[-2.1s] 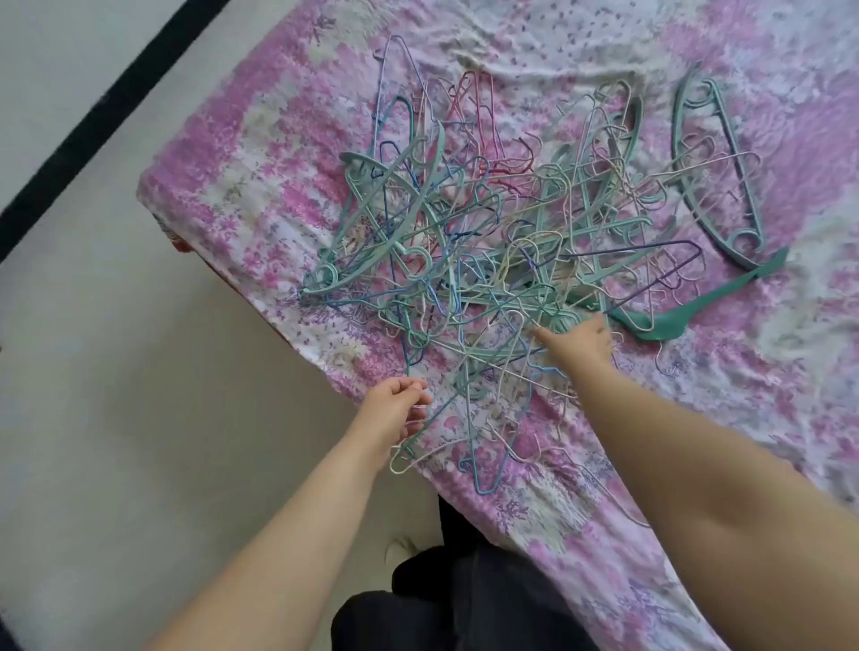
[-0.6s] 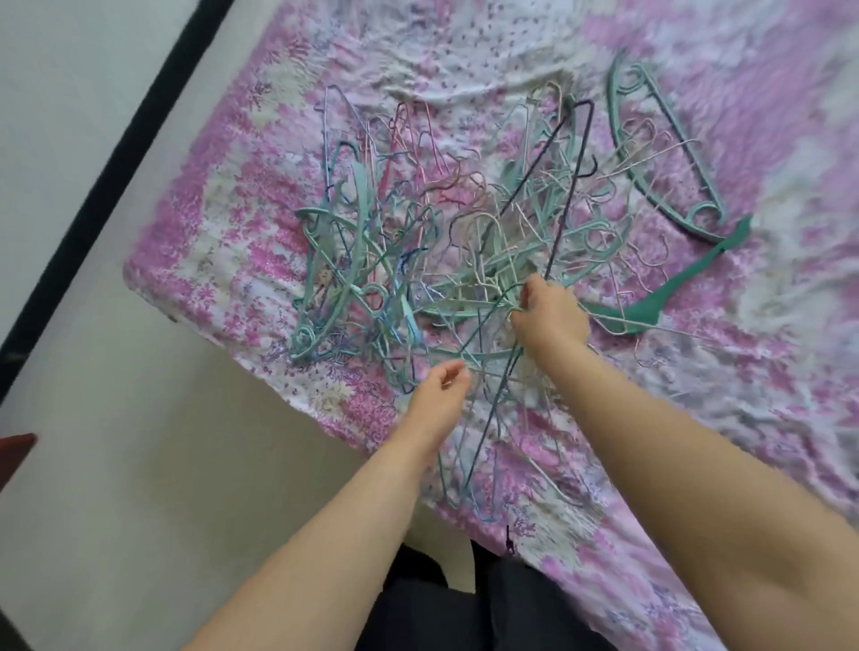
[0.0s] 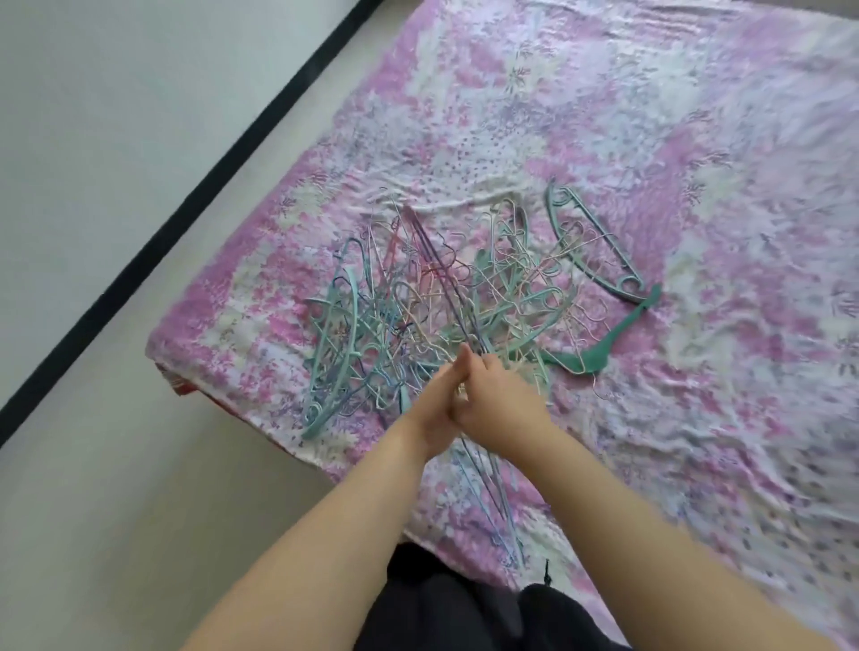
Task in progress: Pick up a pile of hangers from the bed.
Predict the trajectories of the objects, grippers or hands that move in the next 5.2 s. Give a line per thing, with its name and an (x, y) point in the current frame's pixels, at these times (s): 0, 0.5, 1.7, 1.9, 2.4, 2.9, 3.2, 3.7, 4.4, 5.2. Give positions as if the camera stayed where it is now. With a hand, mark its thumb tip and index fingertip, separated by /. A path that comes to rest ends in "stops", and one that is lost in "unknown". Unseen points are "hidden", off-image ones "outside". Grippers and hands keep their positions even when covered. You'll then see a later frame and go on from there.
bunch of thin hangers: (463, 369) (402, 411) (221, 434) (186, 396) (277, 373) (281, 388) (254, 373) (231, 400) (198, 393) (83, 422)
left hand: (482, 346)/(499, 369) (391, 377)/(388, 405) (188, 344)/(202, 360) (150, 292)/(159, 308) (247, 317)/(257, 324) (242, 351)/(251, 327) (208, 329)/(201, 314) (185, 319)/(191, 339) (198, 349)/(207, 354) (86, 376)/(69, 405)
right hand: (460, 384)/(460, 354) (358, 447)/(371, 401) (439, 425)/(434, 444) (425, 409)/(420, 415) (454, 364)/(444, 369) (489, 341)/(472, 335) (514, 313)/(495, 310) (550, 282)/(529, 277) (348, 365)/(357, 368) (354, 288)/(361, 255)

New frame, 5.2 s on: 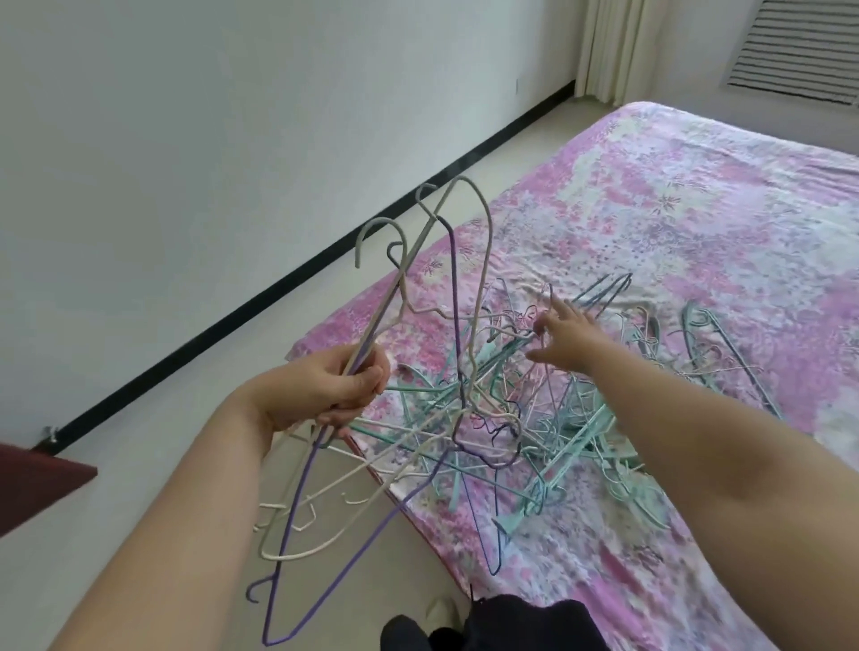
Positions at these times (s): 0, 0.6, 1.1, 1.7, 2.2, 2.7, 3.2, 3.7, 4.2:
bunch of thin hangers: (383, 403) (388, 302) (383, 366) (374, 356) (366, 384) (392, 447) (440, 501) (426, 534) (380, 589)
left hand: (393, 371)/(373, 388) (369, 227)/(375, 256) (369, 314)/(373, 329) (340, 333)/(347, 343) (342, 358)/(337, 362) (385, 362)/(426, 373) (427, 409)/(451, 423) (430, 468)/(428, 476) (401, 525)/(385, 528)
right hand: (525, 355)/(532, 329) (602, 187)/(612, 189) (642, 254)/(718, 209) (501, 272)/(498, 261) (486, 277)/(494, 274) (377, 396)/(399, 359) (417, 449)/(419, 411) (451, 448)/(456, 458) (519, 521)/(507, 458)

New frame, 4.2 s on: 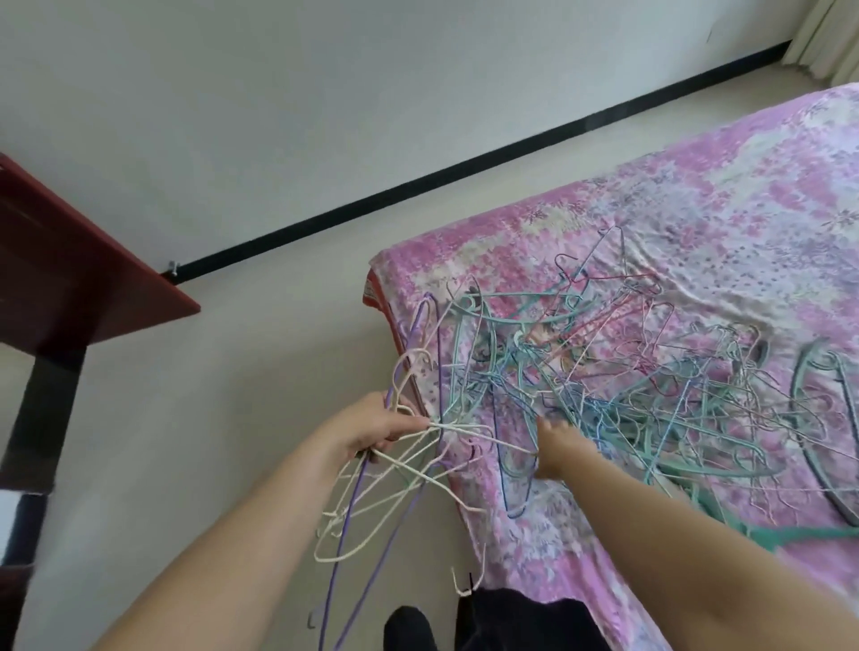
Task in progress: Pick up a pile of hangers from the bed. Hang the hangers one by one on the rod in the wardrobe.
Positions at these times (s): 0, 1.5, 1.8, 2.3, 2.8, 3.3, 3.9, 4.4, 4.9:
bunch of thin hangers: (396, 463) (432, 237) (427, 279) (405, 253) (460, 279) (414, 295) (272, 284) outside outside
wide mint plastic hanger: hidden hidden hidden hidden hidden (560, 306) (454, 299) (391, 397) outside
green wire hanger: hidden (656, 134) (622, 244) (619, 211) (509, 218) (456, 265) (330, 281) (24, 497) outside
blue wire hanger: hidden (647, 146) (616, 251) (616, 220) (503, 233) (450, 273) (299, 291) outside outside
left hand: (429, 421)/(415, 419) (436, 241)/(443, 230) (425, 246)/(417, 244) (400, 212)/(400, 215) (499, 262)/(497, 269) (452, 302)/(458, 280) (271, 330)/(275, 311) outside outside
right hand: (534, 470)/(543, 414) (760, 200)/(757, 198) (711, 288)/(712, 292) (716, 241)/(708, 246) (493, 259)/(504, 230) (412, 363)/(444, 296) (493, 350)/(524, 322) (427, 396)/(440, 344) (181, 602)/(205, 600)

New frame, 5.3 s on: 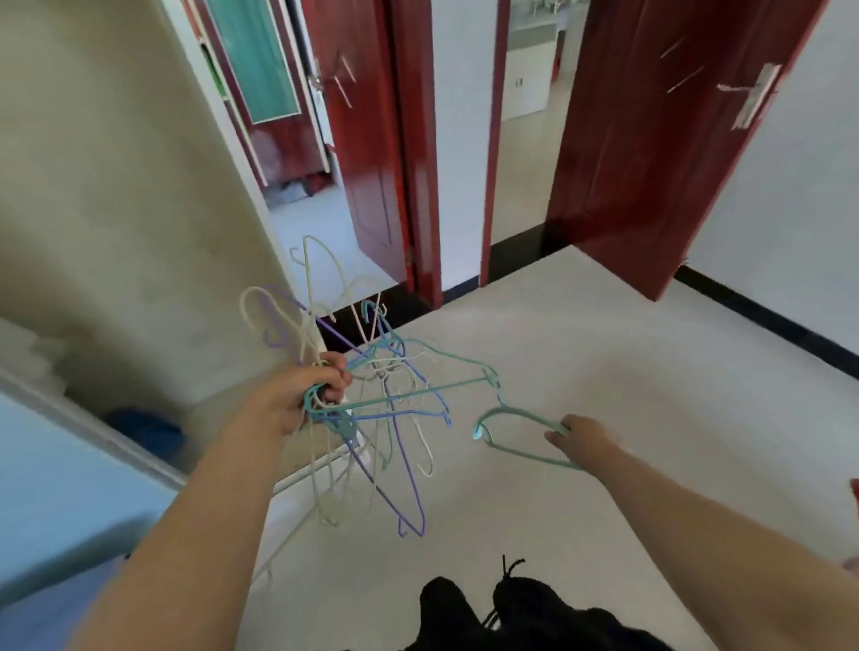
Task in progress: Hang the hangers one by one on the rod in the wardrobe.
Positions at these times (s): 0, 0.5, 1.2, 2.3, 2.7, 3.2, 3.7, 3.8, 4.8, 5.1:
bunch of thin hangers: (352, 389) (231, 481) (54, 434) outside outside outside outside outside (11, 298) outside
wide mint plastic hanger: (526, 436) (446, 427) (237, 384) (34, 51) (53, 48) (91, 56) stops
green wire hanger: (405, 376) (270, 436) (98, 397) outside outside (2, 183) (82, 246) (81, 253) (15, 217) outside
blue wire hanger: (387, 389) (253, 458) (87, 422) outside outside (7, 201) (16, 244) (17, 251) (49, 270) (1, 266)
white wire hanger: hidden hidden hidden hidden hidden (27, 198) (27, 237) (29, 244) (46, 271) (11, 276)
left hand: (340, 389)/(339, 372) (228, 454)/(208, 444) (81, 409)/(54, 402) outside outside outside outside outside (4, 257)/(27, 249) outside
right hand: (545, 431)/(561, 442) (466, 412)/(465, 405) (265, 356)/(268, 349) (77, 54)/(92, 43) (105, 40)/(119, 39) (107, 144)/(102, 111) (193, 230)/(212, 233) (197, 239)/(215, 245) (56, 231)/(82, 263) outside/(16, 267)

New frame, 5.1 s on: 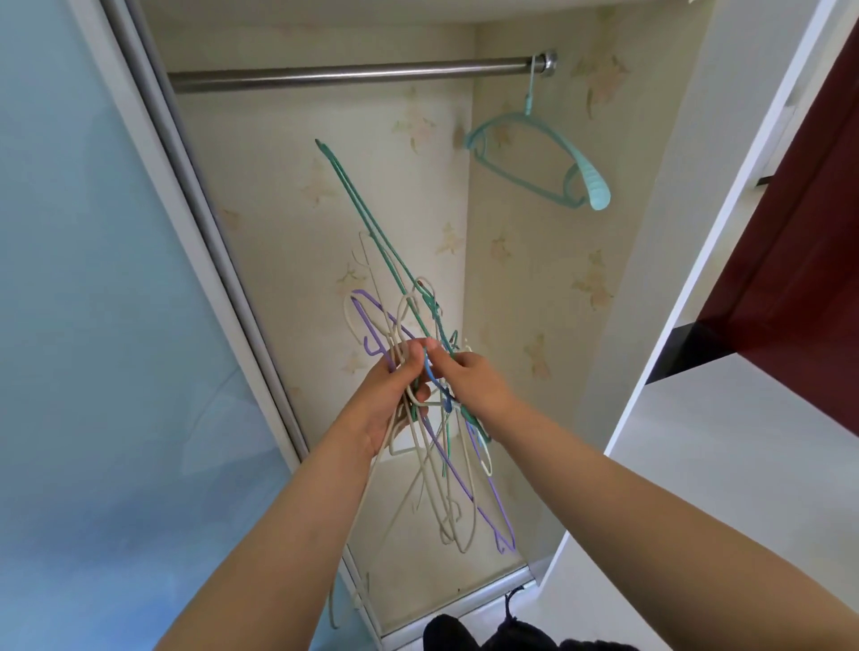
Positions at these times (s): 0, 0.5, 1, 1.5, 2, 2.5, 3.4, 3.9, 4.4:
bunch of thin hangers: (423, 409) (392, 412) (394, 391) (395, 354) (401, 333) (421, 363) (383, 392) (394, 398) (390, 415)
green wire hanger: (409, 295) (455, 288) (479, 310) (499, 159) (529, 173) (541, 177) stops
blue wire hanger: (450, 383) (438, 385) (422, 362) (428, 332) (436, 299) (461, 309) (451, 366) (488, 329) (494, 320)
white wire hanger: (459, 396) (448, 385) (433, 376) (433, 341) (439, 300) (476, 319) (452, 371) (463, 361) (468, 393)
left hand: (427, 343)/(441, 347) (393, 387)/(402, 367) (390, 354)/(398, 352) (397, 301)/(402, 317) (396, 268)/(398, 289) (423, 281)/(432, 304) (391, 331)/(409, 327) (391, 311)/(412, 318) (408, 354)/(405, 378)
right hand: (430, 342)/(431, 375) (504, 354)/(502, 348) (515, 315)/(508, 309) (544, 163)/(534, 151) (567, 181)/(559, 176) (415, 331)/(417, 312) (503, 431)/(523, 373) (511, 401)/(505, 403) (532, 399)/(528, 406)

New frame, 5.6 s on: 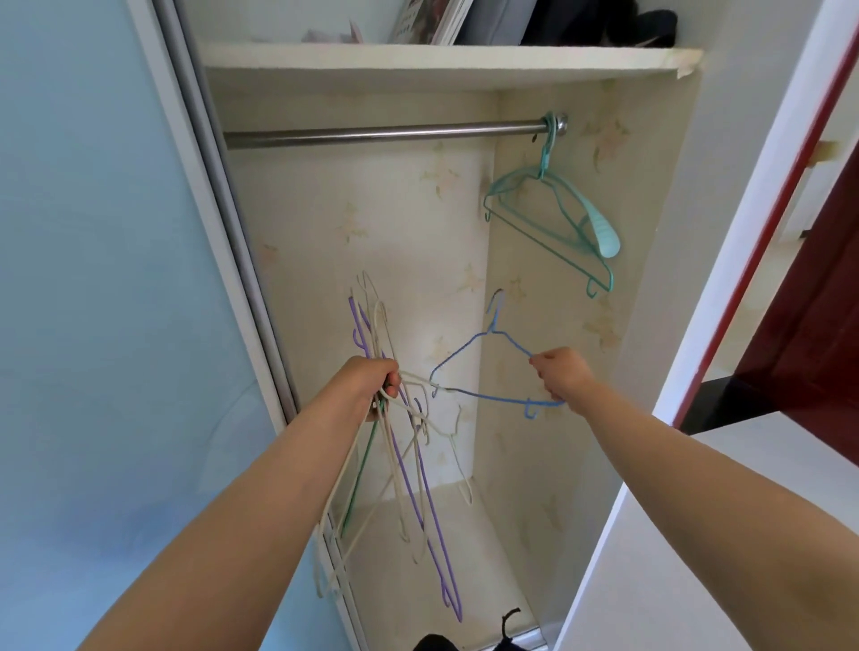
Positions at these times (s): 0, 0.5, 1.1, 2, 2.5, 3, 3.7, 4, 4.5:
bunch of thin hangers: (393, 430) (404, 405) (411, 360) (420, 423) (403, 417) (415, 415) (408, 356) (405, 352) (427, 369)
blue wire hanger: (494, 372) (494, 236) (539, 217) (537, 224) stops
white wire hanger: (429, 405) (433, 372) (434, 308) (491, 401) (503, 413) (538, 346) (503, 207) (535, 218) (538, 219)
left hand: (396, 373)/(397, 381) (398, 355)/(402, 355) (400, 293)/(400, 300) (432, 364)/(438, 373) (407, 330)/(419, 369) (416, 345)/(415, 358) (408, 295)/(413, 295) (409, 297)/(420, 293) (417, 319)/(429, 311)
right hand: (536, 364)/(539, 373) (546, 251)/(537, 234) (583, 224)/(586, 212) (542, 423)/(544, 346) (584, 455)/(558, 437) (535, 409)/(552, 411) (515, 204)/(521, 237) (543, 211)/(543, 246) (419, 368)/(434, 387)

